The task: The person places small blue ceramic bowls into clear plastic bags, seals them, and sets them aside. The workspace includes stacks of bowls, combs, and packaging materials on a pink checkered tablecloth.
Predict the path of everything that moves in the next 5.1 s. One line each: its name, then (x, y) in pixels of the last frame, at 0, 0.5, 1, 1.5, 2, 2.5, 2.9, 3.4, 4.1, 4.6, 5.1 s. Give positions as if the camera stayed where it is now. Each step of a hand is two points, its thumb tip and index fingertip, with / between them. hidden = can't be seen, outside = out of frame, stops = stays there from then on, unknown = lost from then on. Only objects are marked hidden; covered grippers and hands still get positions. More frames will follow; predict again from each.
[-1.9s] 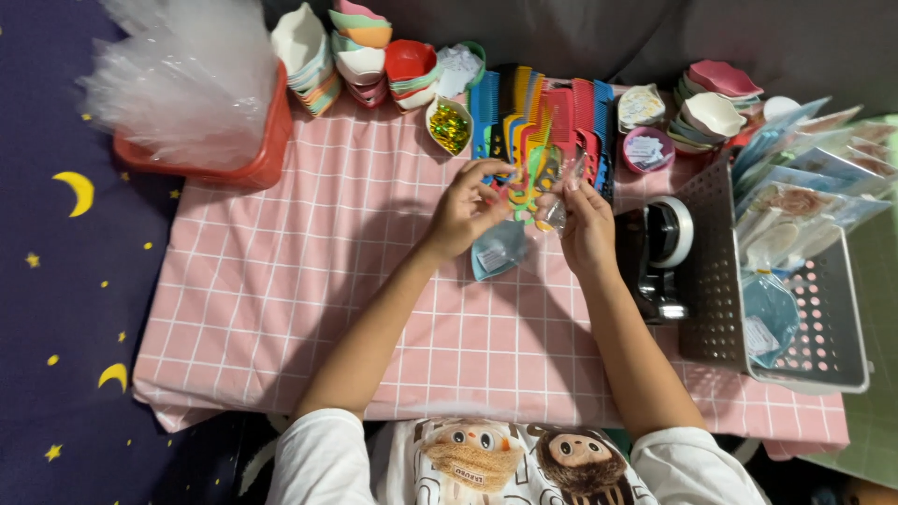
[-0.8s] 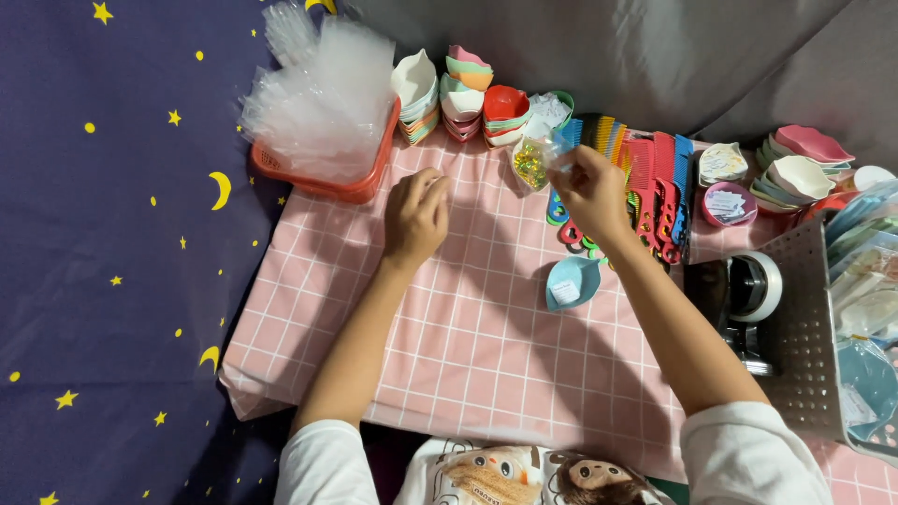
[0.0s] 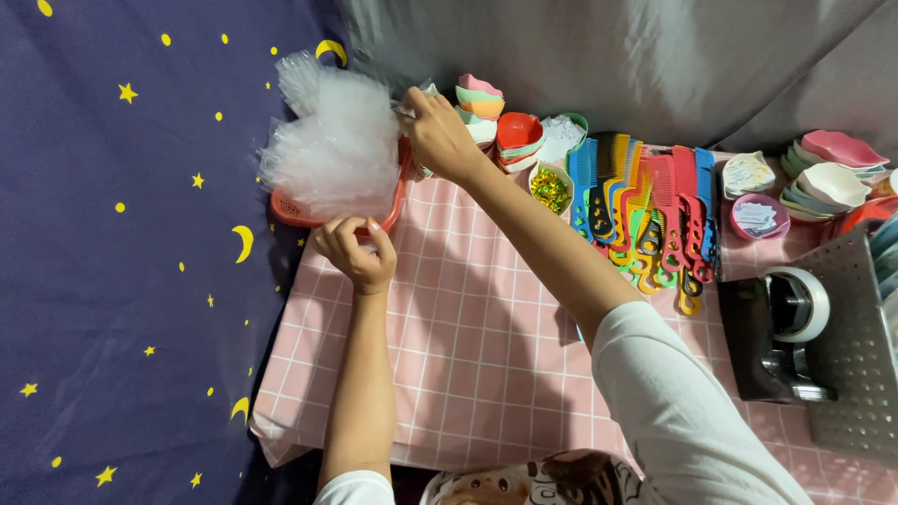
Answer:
blue leaf-shaped bowl: (579, 332) (579, 332) (579, 332) (579, 332) (579, 332) (579, 332) (579, 332) (579, 332) (579, 332) (603, 310) (620, 262)
crumpled clear plastic bag: (401, 115) (384, 139) (390, 146) stops
clear plastic bag: hidden hidden hidden (365, 181) (404, 134) (577, 236) (646, 220) (646, 237) (579, 281) (530, 263) (540, 277)
left hand: (365, 223)/(363, 225) (372, 221)/(365, 216) (367, 221)/(363, 202) (362, 221)/(338, 192) (370, 225)/(346, 205) (475, 256)/(486, 244) (587, 288)/(557, 238) (623, 285)/(606, 250) (557, 245)/(546, 222) (522, 235)/(518, 214) (528, 233)/(523, 222)
right hand: (414, 121)/(406, 122) (397, 175)/(389, 151) (421, 150)/(408, 124) (360, 180)/(377, 163) (462, 115)/(449, 110) (627, 205)/(634, 191) (705, 210)/(708, 211) (723, 203)/(725, 207) (625, 243)/(621, 243) (608, 292)/(598, 277) (636, 251)/(634, 238)

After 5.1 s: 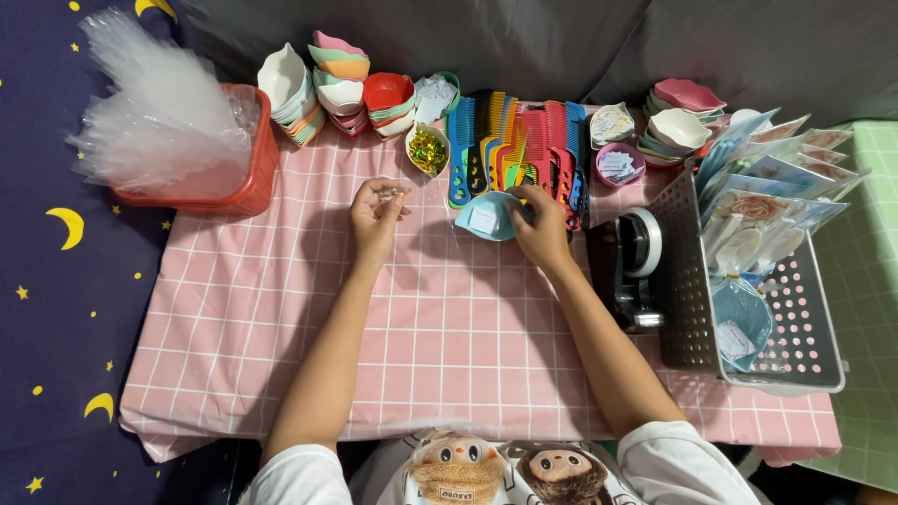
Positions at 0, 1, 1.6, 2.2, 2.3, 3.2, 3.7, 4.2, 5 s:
blue leaf-shaped bowl: (490, 216) (523, 194) (501, 177) (480, 196) (480, 195) (495, 197) (490, 204) (484, 200) (477, 203)
clear plastic bag: (420, 238) (472, 276) (472, 283) (463, 278) (463, 278) (487, 280) (488, 285) (484, 272) (476, 259)
left hand: (402, 195)/(397, 184) (461, 234)/(460, 232) (476, 240)/(470, 239) (471, 233)/(462, 234) (470, 231)/(461, 232) (473, 235)/(459, 228) (479, 238)/(471, 238) (470, 230)/(455, 229) (462, 216)/(445, 209)
right hand: (509, 205)/(504, 192) (531, 184)/(525, 177) (508, 193)/(524, 160) (486, 222)/(501, 168) (485, 222)/(499, 166) (491, 218)/(513, 159) (501, 198)/(498, 172) (505, 197)/(499, 169) (490, 225)/(495, 164)

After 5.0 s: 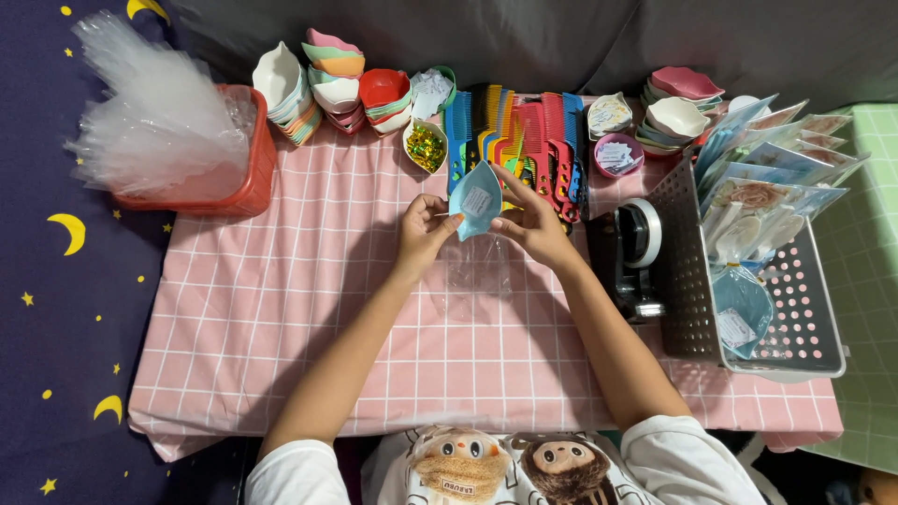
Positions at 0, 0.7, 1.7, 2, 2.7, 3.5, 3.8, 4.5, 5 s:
blue leaf-shaped bowl: (476, 201) (493, 186) (453, 203) (389, 163) (378, 160) (432, 181) (467, 202) (494, 187) (490, 201)
clear plastic bag: (476, 257) (478, 236) (455, 231) (396, 204) (397, 196) (438, 214) (468, 230) (487, 221) (485, 221)
gold twist tie: hidden hidden hidden hidden (424, 142) (488, 182) (503, 183) hidden hidden
left hand: (461, 214)/(444, 207) (466, 187)/(463, 178) (435, 205)/(442, 192) (372, 170)/(370, 158) (363, 166)/(361, 159) (414, 185)/(413, 170) (449, 207)/(450, 185) (487, 169)/(491, 162) (482, 173)/(486, 167)
right hand: (490, 222)/(493, 161) (509, 200)/(519, 154) (507, 192)/(499, 180) (489, 198)/(487, 196) (430, 155)/(432, 154) (498, 185)/(486, 176) (512, 181)/(495, 173) (515, 169)/(512, 157) (507, 179)/(510, 176)

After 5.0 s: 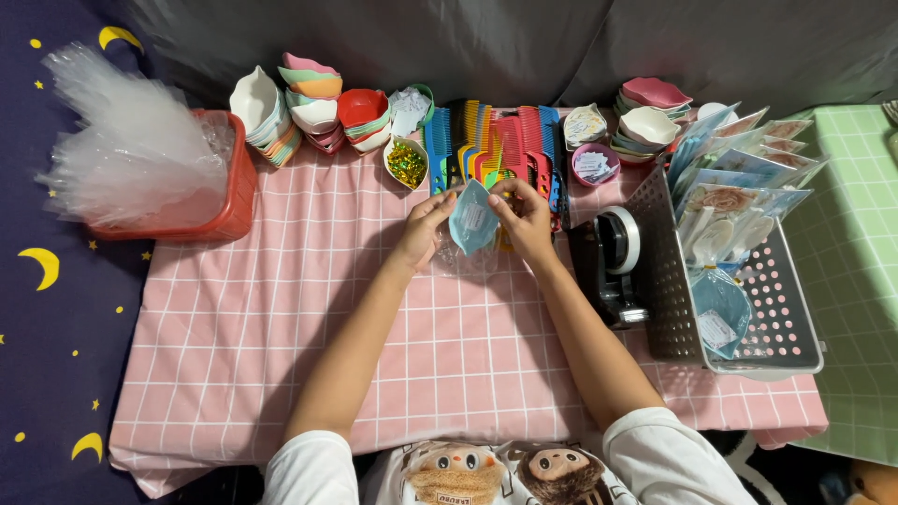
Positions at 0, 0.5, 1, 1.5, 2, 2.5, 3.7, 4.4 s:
blue leaf-shaped bowl: (473, 216) (471, 239) (470, 231) (453, 209) (447, 208) (449, 208) (462, 226) (494, 213)
clear plastic bag: (469, 236) (469, 243) (469, 231) (455, 209) (450, 205) (451, 205) (461, 216) (498, 199)
left hand: (463, 189)/(468, 183) (466, 200)/(472, 191) (456, 192)/(455, 196) (421, 176)/(420, 182) (416, 171)/(416, 179) (416, 173)/(419, 177) (463, 189)/(468, 185) (474, 228)/(469, 215)
right hand: (489, 194)/(491, 191) (485, 203)/(486, 210) (494, 194)/(500, 175) (477, 217)/(477, 211) (472, 228)/(474, 215) (474, 224)/(477, 213) (485, 205)/(481, 188) (514, 180)/(514, 180)

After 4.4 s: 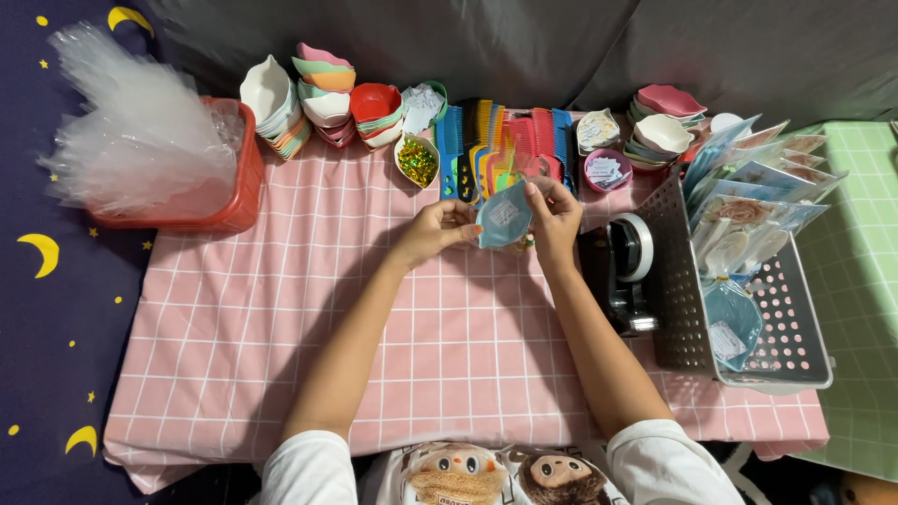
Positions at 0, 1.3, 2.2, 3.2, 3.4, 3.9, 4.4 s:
blue leaf-shaped bowl: (504, 215) (483, 240) (484, 241) (480, 241) (481, 248) (480, 247) (479, 254)
clear plastic bag: (508, 201) (485, 229) (483, 230) (480, 236) (481, 242) stops
left hand: (482, 228)/(477, 215) (486, 205)/(491, 189) (497, 207)/(492, 195) (487, 204)/(493, 193) stops
right hand: (526, 182)/(525, 182) (493, 197)/(496, 194) (506, 195)/(491, 199) (500, 205)/(484, 200) (496, 207)/(484, 204) (489, 214)/(483, 207) (494, 213)/(491, 220)

